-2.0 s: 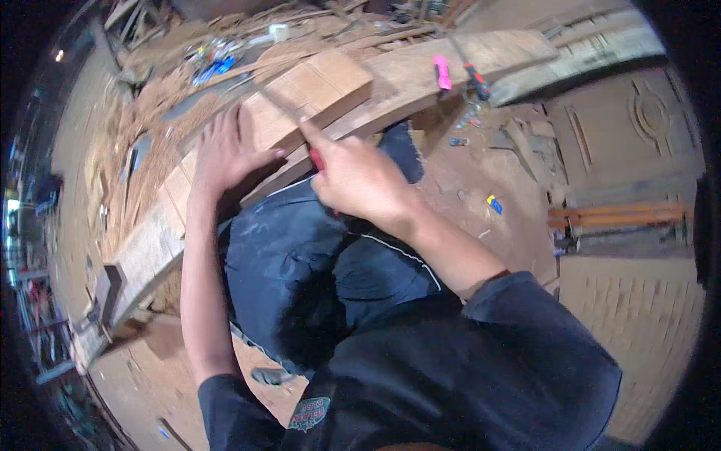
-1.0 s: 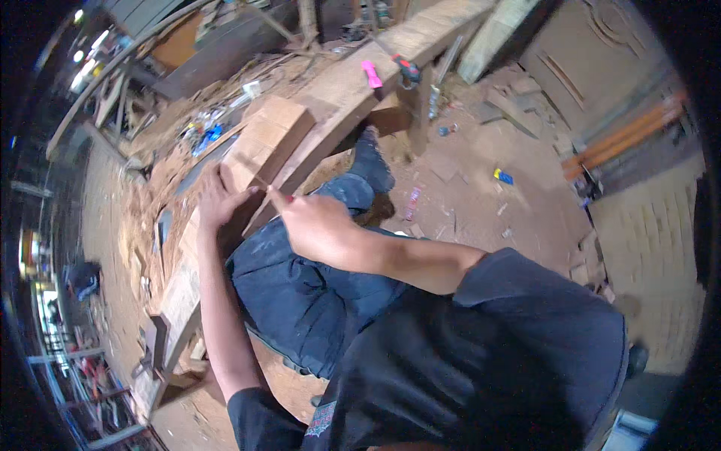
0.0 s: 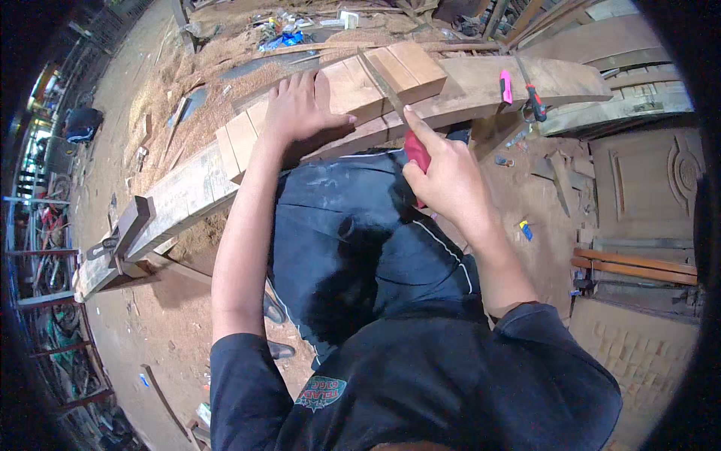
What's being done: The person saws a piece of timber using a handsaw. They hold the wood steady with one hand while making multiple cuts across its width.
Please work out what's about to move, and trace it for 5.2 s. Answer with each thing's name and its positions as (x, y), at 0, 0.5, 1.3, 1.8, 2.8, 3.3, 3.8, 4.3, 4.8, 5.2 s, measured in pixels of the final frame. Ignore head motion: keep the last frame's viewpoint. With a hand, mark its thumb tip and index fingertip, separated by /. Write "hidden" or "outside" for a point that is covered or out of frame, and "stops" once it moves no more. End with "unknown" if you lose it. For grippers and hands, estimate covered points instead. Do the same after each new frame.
small handsaw with red cloth-wrapped handle: (403, 116) (383, 107) (370, 94) (369, 93) (390, 114) (380, 106) (373, 97) (376, 99) (402, 104) (390, 101)
right hand: (415, 163)/(411, 111) (401, 152)/(392, 103) (390, 140)/(380, 92) (389, 139)/(378, 88) (408, 167)/(397, 114) (399, 154)/(388, 100) (390, 141)/(381, 89) (395, 144)/(387, 94) (412, 154)/(414, 95) (394, 141)/(395, 107)

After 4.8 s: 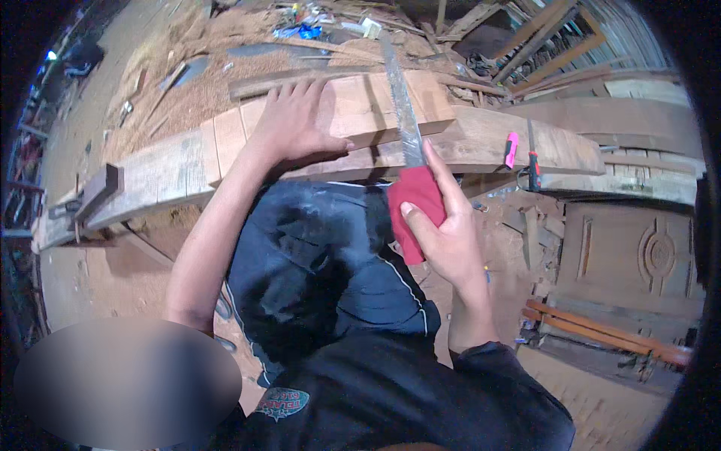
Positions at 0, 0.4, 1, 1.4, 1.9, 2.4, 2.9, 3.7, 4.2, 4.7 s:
small handsaw with red cloth-wrapped handle: (412, 152) (401, 146) (330, 151) (302, 164) (309, 152) (306, 161) (307, 159) (308, 159) (306, 158) (296, 157)
metal file with red and black handle: (532, 152) (532, 152) (532, 152) (531, 146) (445, 184) (409, 180) (407, 178) (411, 172) (400, 175) (406, 164)
left hand: (346, 144)/(321, 76) (335, 151)/(320, 85) (309, 187)/(311, 178) (256, 167)/(275, 180) (279, 158)/(285, 169) (277, 171)/(281, 196) (278, 170)/(280, 197) (275, 167)/(278, 197) (272, 168)/(274, 193) (258, 165)/(264, 189)
right hand: (408, 207)/(427, 146) (395, 192)/(403, 151) (482, 154)/(515, 144) (522, 159)/(531, 157) (447, 231)/(456, 209) (423, 226)/(431, 198) (425, 224)/(431, 197) (425, 218)/(435, 191) (420, 216)/(429, 189) (423, 207)/(426, 178)

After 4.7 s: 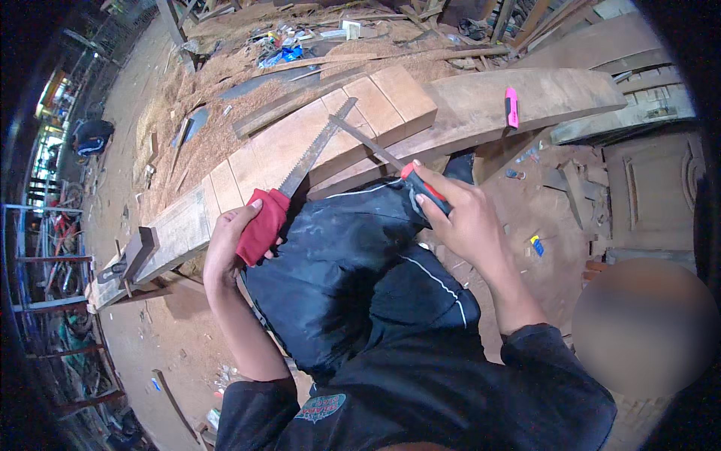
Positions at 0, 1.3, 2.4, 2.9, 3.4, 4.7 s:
left hand: (258, 200)/(272, 219) (252, 202)/(245, 212) (256, 198)/(252, 210) stops
right hand: (424, 198)/(420, 167) (418, 215)/(425, 180) (418, 211)/(423, 186) (422, 202)/(427, 176) (428, 200)/(433, 174) (422, 199)/(424, 174)

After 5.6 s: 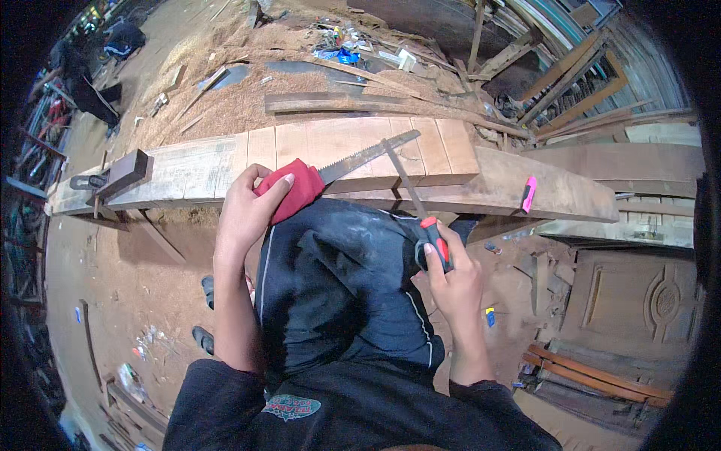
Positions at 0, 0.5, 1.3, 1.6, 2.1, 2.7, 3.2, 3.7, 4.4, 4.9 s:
small handsaw with red cloth-wrapped handle: (330, 173) (332, 173) (332, 173) (333, 172) (332, 172) (330, 174) (310, 163) (312, 164) stops
metal file with red and black handle: (418, 205) (422, 208) (460, 189) (427, 203) (429, 200) (432, 201) (441, 202) (436, 200) (441, 192) (434, 196)
left hand: (289, 179)/(275, 188) (292, 180)/(277, 188) (291, 180)/(278, 188) (291, 180)/(278, 186) (292, 180)/(280, 187) (289, 179)/(277, 189) (265, 178)/(258, 180) (269, 178)/(260, 181) (272, 177)/(267, 183) (290, 197)/(264, 174)
right hand: (429, 248)/(439, 226) (434, 247)/(442, 224) (463, 238)/(477, 211) (437, 245)/(445, 224) (440, 242)/(449, 217) (442, 243)/(452, 217) (446, 244)/(458, 218) (437, 245)/(452, 219) (452, 233)/(462, 208) (440, 238)/(451, 216)

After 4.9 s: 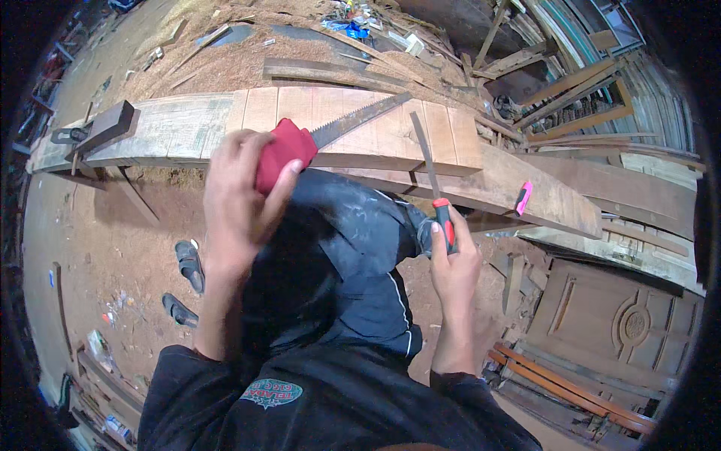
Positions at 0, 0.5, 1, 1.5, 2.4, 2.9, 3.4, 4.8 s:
small handsaw with red cloth-wrapped handle: (322, 135) (323, 134) (322, 136) (320, 136) (318, 133) (318, 133) (319, 133) (320, 150)
metal file with red and black handle: (435, 184) (435, 186) (431, 185) (426, 184) (444, 180) (444, 176) (445, 169) (417, 191)
left hand: (289, 164)/(264, 135) (296, 179)/(285, 133) (296, 179)/(286, 136) (293, 177)/(279, 137) (291, 170)/(273, 133) (292, 170)/(274, 133) (291, 171)/(274, 135) (282, 187)/(279, 145)
right hand: (437, 227)/(448, 207) (436, 228)/(448, 203) (432, 227)/(445, 202) (431, 228)/(447, 200) (439, 226)/(464, 192) (441, 224)/(458, 197) (445, 222)/(455, 201) (422, 239)/(430, 213)

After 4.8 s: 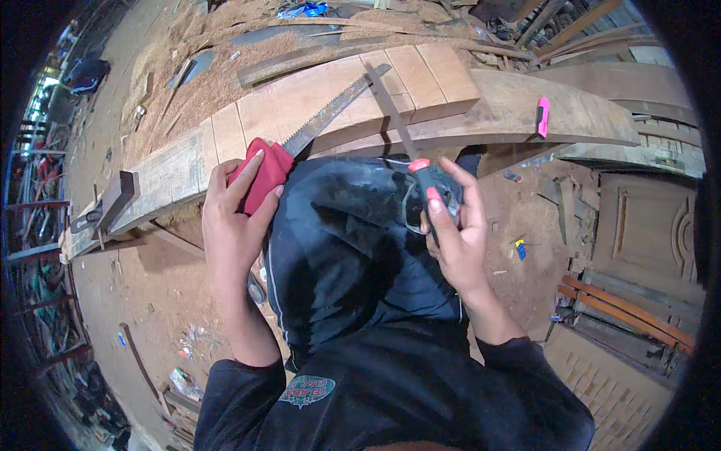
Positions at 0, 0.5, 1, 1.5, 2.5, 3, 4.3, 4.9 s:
small handsaw with red cloth-wrapped handle: (296, 142) (297, 141) (299, 137) (301, 136) (302, 136) (303, 136) (326, 125) (325, 125)
metal file with red and black handle: (410, 147) (401, 156) (404, 159) (472, 109) (469, 124) (430, 146) (435, 158) (454, 142)
left hand: (274, 192)/(256, 154) (274, 190)/(256, 152) (277, 185)/(259, 146) (278, 185)/(260, 144) (284, 184)/(265, 141) (289, 189)/(268, 144) (295, 171)/(286, 131) (295, 168)/(288, 132)
right hand: (430, 197)/(435, 165) (418, 204)/(421, 175) (416, 209)/(420, 178) (470, 182)/(470, 147) (453, 178)/(449, 167) (448, 187)/(429, 195) (434, 216)/(442, 196) (463, 198)/(467, 174)

